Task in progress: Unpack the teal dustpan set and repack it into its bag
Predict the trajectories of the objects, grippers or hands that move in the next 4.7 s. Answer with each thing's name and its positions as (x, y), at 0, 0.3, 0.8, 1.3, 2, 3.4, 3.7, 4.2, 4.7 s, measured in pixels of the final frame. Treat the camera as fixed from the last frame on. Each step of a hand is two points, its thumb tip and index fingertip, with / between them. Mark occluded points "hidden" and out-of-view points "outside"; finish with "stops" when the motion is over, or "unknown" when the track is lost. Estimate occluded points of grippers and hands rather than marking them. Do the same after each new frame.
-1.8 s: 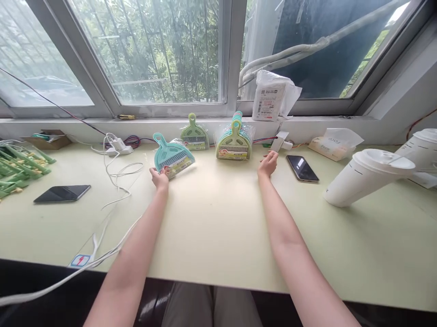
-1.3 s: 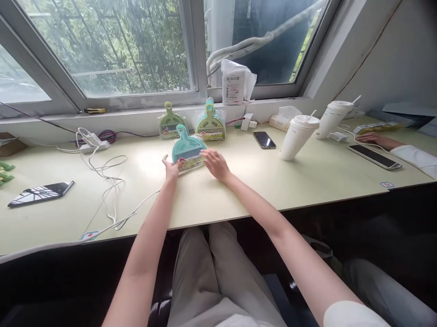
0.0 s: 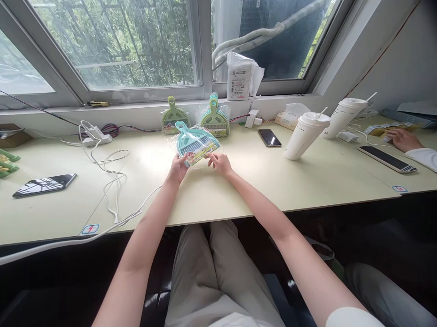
teal dustpan: (195, 144) (201, 145) (205, 154) (204, 158) (205, 156) (194, 156) (206, 165) (212, 166) (202, 164)
teal hand brush: (195, 144) (201, 145) (205, 154) (204, 158) (205, 156) (194, 157) (206, 166) (210, 166) (225, 151)
clear plastic bag: (195, 145) (201, 147) (201, 155) (186, 156) hidden (151, 158) stops
colorful label card: (201, 153) (206, 154) (213, 154) (212, 156) (212, 155) (221, 152) (255, 141) stops
left hand: (189, 153)/(187, 148) (194, 158)/(192, 149) (190, 153)/(194, 157) (177, 148)/(177, 148) unknown
right hand: (208, 153)/(206, 161) (212, 150)/(215, 153) (218, 148)/(223, 146) (215, 150)/(218, 147) (217, 149)/(220, 145) (229, 149)/(226, 151) (229, 147)/(224, 149) (209, 154)/(211, 157) (230, 138)/(224, 148)

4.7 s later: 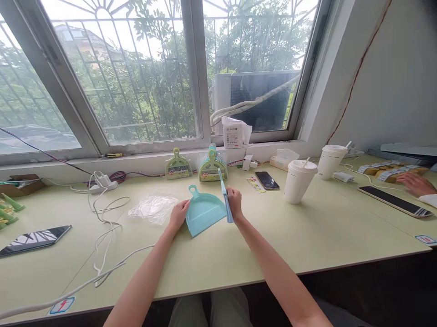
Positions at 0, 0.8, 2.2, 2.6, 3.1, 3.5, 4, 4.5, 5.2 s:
teal dustpan: (203, 211) (199, 214) (219, 211) (218, 212) (217, 210) (215, 200) (205, 196) (201, 197) (197, 198)
teal hand brush: (225, 197) (236, 208) (218, 211) (217, 211) (218, 205) (214, 198) (205, 196) (201, 197) (197, 198)
colorful label card: (255, 184) (255, 184) (255, 184) (255, 184) (255, 184) (255, 184) (253, 184) (230, 195) (233, 193)
left hand: (191, 202)/(195, 204) (183, 205)/(181, 211) (196, 212)/(202, 207) (196, 213)/(203, 212) (197, 200)/(198, 191) (205, 195)/(206, 193) (195, 196)/(196, 194) unknown
right hand: (230, 185)/(225, 193) (231, 201)/(230, 198) (211, 209)/(209, 206) (210, 211)/(208, 207) (212, 201)/(211, 200) (211, 189)/(215, 183) (247, 189)/(247, 185) (231, 197)/(229, 192) (229, 198)/(222, 195)

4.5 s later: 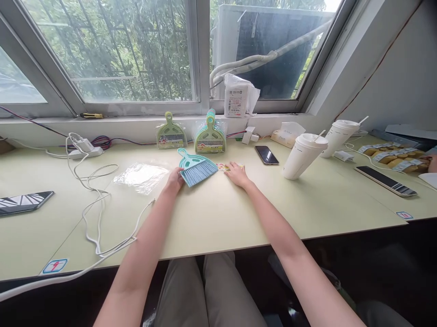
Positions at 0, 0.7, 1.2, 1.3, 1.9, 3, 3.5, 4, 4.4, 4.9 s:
teal dustpan: (195, 169) (190, 170) (194, 171) (195, 170) (199, 167) (205, 165) (208, 167) (205, 173) (203, 172) (207, 168)
teal hand brush: (195, 169) (190, 170) (194, 171) (195, 170) (199, 166) (205, 164) (208, 166) (205, 172) (203, 171) (207, 167)
clear plastic bag: (141, 176) (141, 176) (141, 176) (141, 176) (141, 176) (141, 176) (165, 167) (164, 170) (175, 161) (180, 160)
colorful label card: (226, 168) (229, 166) (228, 169) (231, 160) (205, 172) (209, 169) (214, 170) (211, 173) (208, 173) (213, 170)
right hand: (227, 171)/(225, 166) (225, 171)/(217, 168) (226, 167)/(224, 166) (229, 159)/(227, 158) (202, 172)/(200, 165) (212, 169)/(212, 167) (216, 169)/(216, 167) (212, 173)/(212, 170) (210, 172)/(210, 169) (214, 168)/(215, 166)

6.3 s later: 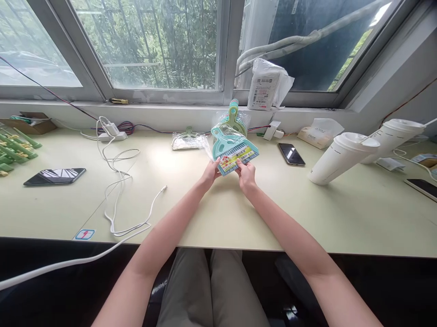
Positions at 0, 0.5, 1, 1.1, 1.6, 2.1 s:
clear plastic bag: (222, 143) (217, 139) (223, 145) (224, 145) (226, 148) (232, 147)
left hand: (221, 156)/(223, 155) (217, 154)/(224, 154) (224, 161)/(230, 159) (225, 162)/(230, 159) (230, 164)/(234, 160) (228, 159)/(228, 154)

